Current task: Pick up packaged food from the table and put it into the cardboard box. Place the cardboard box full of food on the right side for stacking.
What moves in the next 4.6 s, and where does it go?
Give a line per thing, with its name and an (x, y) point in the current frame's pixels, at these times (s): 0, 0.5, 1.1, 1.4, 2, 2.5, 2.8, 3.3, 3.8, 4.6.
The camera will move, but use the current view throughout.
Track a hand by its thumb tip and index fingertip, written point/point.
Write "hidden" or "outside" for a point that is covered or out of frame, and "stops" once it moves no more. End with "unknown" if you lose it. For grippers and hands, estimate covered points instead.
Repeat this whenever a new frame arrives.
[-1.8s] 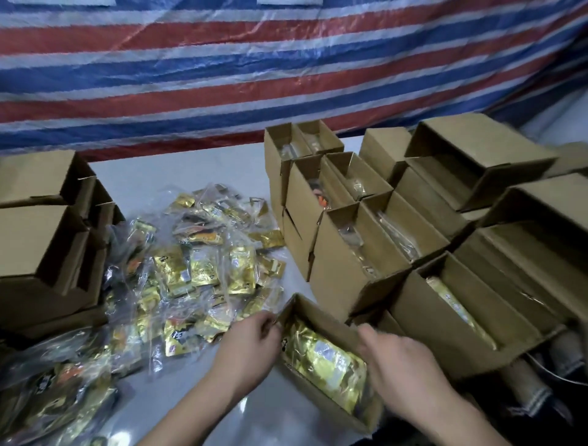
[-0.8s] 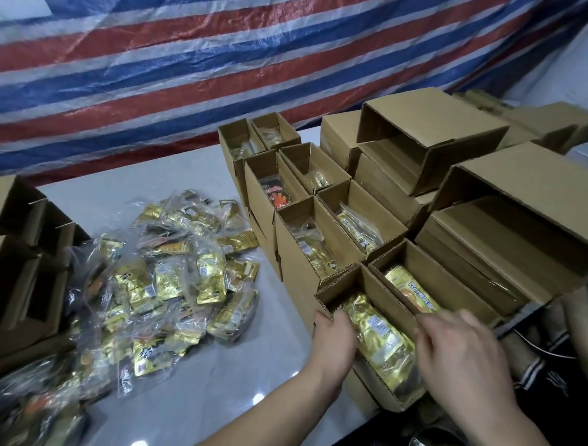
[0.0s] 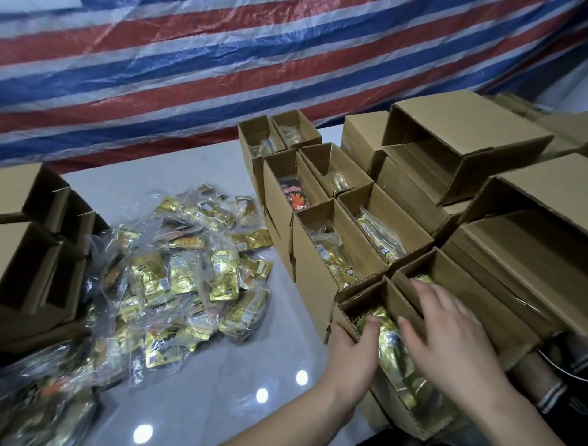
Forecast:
open cardboard box: (395, 359) (372, 374) (384, 367) (392, 365) (306, 329) stops
open cardboard box: hidden hidden hidden hidden outside outside outside outside outside (177, 351)
left hand: (374, 308)/(352, 310) (369, 336)/(368, 347) (383, 349)/(382, 366) (386, 337)/(380, 349) (343, 318)/(347, 338) (140, 307)/(152, 314) outside outside outside (136, 334)/(145, 333)
right hand: (399, 319)/(412, 279) (379, 317)/(385, 281) (397, 290)/(400, 294) (399, 288)/(405, 292) (378, 294)/(379, 268) (185, 267)/(191, 235) (17, 214)/(30, 175) outside outside (190, 310)/(192, 313)

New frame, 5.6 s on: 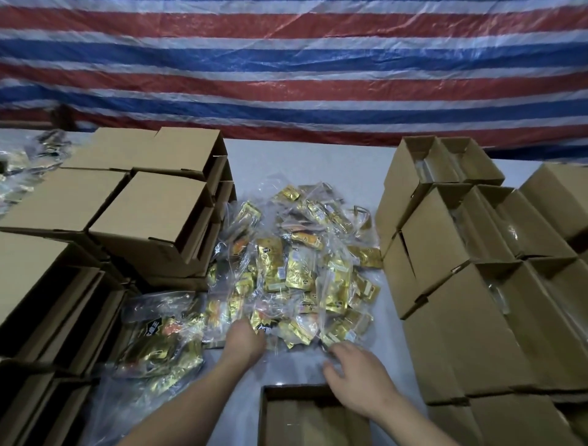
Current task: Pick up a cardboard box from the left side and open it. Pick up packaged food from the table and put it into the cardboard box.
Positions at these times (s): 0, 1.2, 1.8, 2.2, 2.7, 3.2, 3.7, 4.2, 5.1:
clear bag of gold snack packets: (263, 322) (261, 289) (363, 284) (330, 355) (293, 419) (300, 424) (307, 427) stops
left hand: (260, 330)/(247, 321) (266, 309)/(266, 299) (358, 299)/(358, 313) (282, 378)/(281, 363) (279, 378)/(280, 392) (280, 380)/(285, 391) (274, 349)/(278, 362) (306, 287)/(295, 282) (266, 262)/(252, 265)
right hand: (324, 358)/(325, 353) (265, 284)/(273, 288) (356, 269)/(332, 268) (309, 357)/(300, 323) outside/(277, 403) (303, 418)/(307, 426) (303, 397)/(316, 417) (358, 310)/(352, 319) (334, 293)/(327, 302)

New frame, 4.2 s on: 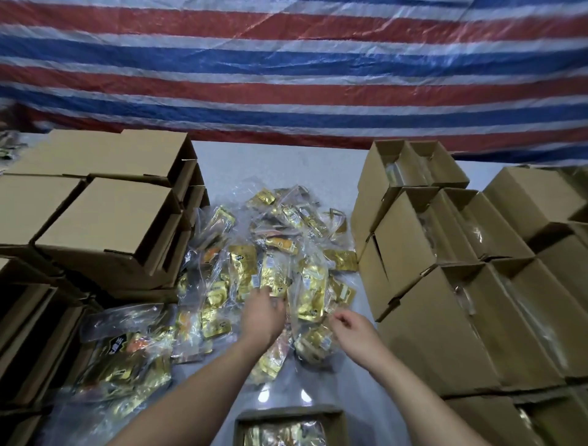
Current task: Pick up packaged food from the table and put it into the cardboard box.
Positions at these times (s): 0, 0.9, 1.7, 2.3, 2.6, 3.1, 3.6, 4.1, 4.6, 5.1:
open cardboard box: (290, 429) (290, 429) (290, 429) (290, 429) (290, 429) outside (291, 445) (299, 443) (293, 438) (274, 420)
clear bag of gold snack packets: (242, 269) (236, 263) (297, 237) (325, 257) (336, 293) (307, 429) (265, 444) outside (272, 443) (273, 436)
left hand: (278, 294)/(268, 289) (238, 270)/(224, 273) (292, 278)/(295, 251) (311, 254)/(324, 257) (291, 274)/(280, 256) (247, 411)/(253, 402) (245, 406)/(257, 405) (251, 405)/(262, 407) (248, 398)/(259, 404) (246, 390)/(255, 391)
right hand: (330, 317)/(324, 327) (306, 301)/(299, 310) (287, 231)/(289, 224) (317, 231)/(302, 235) (337, 269)/(319, 257) outside/(285, 422) outside/(264, 433) outside/(258, 423) (261, 445)/outside (302, 406)/(294, 386)

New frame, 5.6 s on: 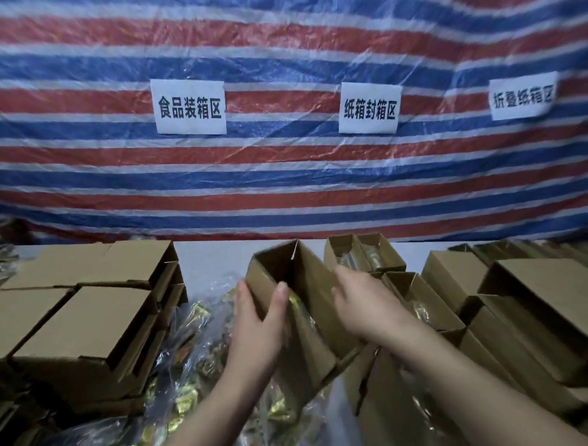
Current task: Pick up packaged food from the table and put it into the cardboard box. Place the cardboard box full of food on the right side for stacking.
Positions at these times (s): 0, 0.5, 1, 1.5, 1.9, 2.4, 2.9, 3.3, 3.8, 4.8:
open cardboard box: (301, 317) (391, 221) (393, 219) (390, 225) (390, 225) (392, 225) (379, 228) stops
open cardboard box: (87, 333) (87, 333) (87, 333) (87, 333) (87, 333) (87, 333) (87, 333) (87, 333) (107, 323) (211, 372)
clear bag of gold snack packets: (326, 359) (385, 220) (389, 217) hidden hidden hidden hidden hidden hidden hidden
left hand: (279, 280)/(250, 265) (385, 204)/(374, 189) (383, 204)/(373, 194) (383, 206)/(376, 204) (379, 208)/(373, 206) (369, 194)/(357, 205) (299, 205)/(301, 216) (183, 271)/(191, 286) (94, 332)/(69, 316) (130, 359)/(148, 348)
right hand: (331, 287)/(328, 287) (401, 211)/(401, 209) (404, 201)/(402, 199) (402, 206)/(401, 206) (402, 206)/(403, 207) (398, 197)/(407, 206) (332, 177)/(333, 187) (242, 240)/(237, 248) (190, 320)/(184, 322) (202, 337)/(199, 307)

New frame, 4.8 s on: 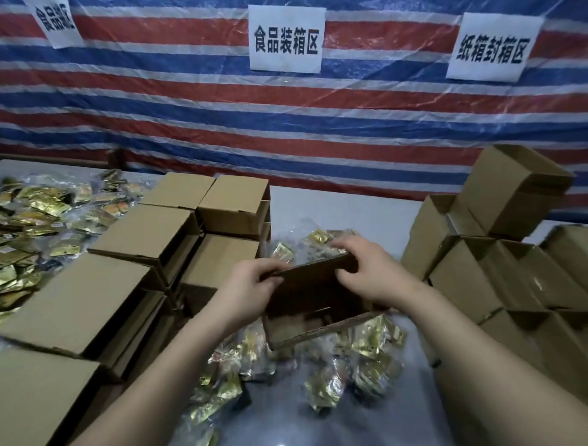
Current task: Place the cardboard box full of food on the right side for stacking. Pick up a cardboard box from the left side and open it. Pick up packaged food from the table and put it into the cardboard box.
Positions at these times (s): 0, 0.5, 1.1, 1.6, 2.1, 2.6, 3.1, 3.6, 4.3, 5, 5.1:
open cardboard box: (317, 302) outside outside outside outside outside outside outside outside outside outside
clear bag of gold snack packets: (326, 384) (326, 384) (326, 384) (337, 371) (325, 362) (357, 325) (366, 326) (382, 345) (403, 413) outside outside
left hand: (280, 275)/(297, 269) (319, 419)/(327, 419) (332, 368)/(329, 375) (350, 382)/(316, 368) (333, 374)/(320, 379) (355, 338)/(357, 335) (375, 343)/(367, 323) (379, 347)/(381, 339) (318, 428)/(306, 397) (308, 422)/(312, 439) (312, 426)/outside
right hand: (337, 269)/(330, 242) (367, 431)/(372, 433) (377, 396)/(384, 413) (386, 381)/(394, 398) (376, 363)/(382, 375) (375, 308)/(337, 327) (374, 309)/(346, 314) (384, 321)/(345, 332) (385, 412)/(358, 391) outside outside

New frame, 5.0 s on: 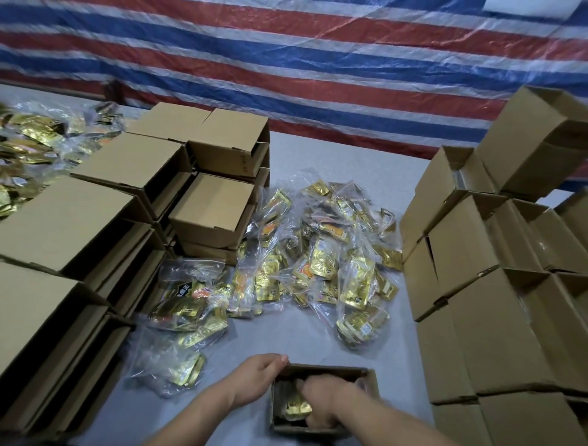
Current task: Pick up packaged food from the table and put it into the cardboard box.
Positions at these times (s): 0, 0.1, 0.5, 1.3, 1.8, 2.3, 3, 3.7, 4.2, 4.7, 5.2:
clear bag of gold snack packets: (301, 403) (298, 411) (305, 406) (324, 400) (324, 400) (324, 400) (324, 400) (324, 400) (324, 400) hidden hidden
clear bag of gold snack packets: (323, 257) (323, 257) (323, 257) (323, 257) (323, 257) (326, 249) (351, 229) (381, 277) (378, 308) (303, 396) (313, 398)
left hand: (285, 356)/(288, 371) (289, 360)/(284, 380) (293, 358)/(294, 374) (302, 317)/(294, 333) (326, 260)/(312, 257) (339, 261)/(307, 236) (349, 244)/(344, 223) (384, 284)/(392, 265) (304, 332)/(300, 315) (284, 357)/(293, 361) (291, 360)/(298, 361)
right hand: (311, 417)/(302, 386) (312, 422)/(296, 381) (313, 403)/(316, 407) (349, 311)/(345, 323) (368, 282)/(360, 284) (371, 280)/(365, 282) (365, 221)/(336, 232) (404, 249)/(349, 260) (372, 332)/(361, 308) (299, 413)/(303, 384) (315, 405)/(319, 398)

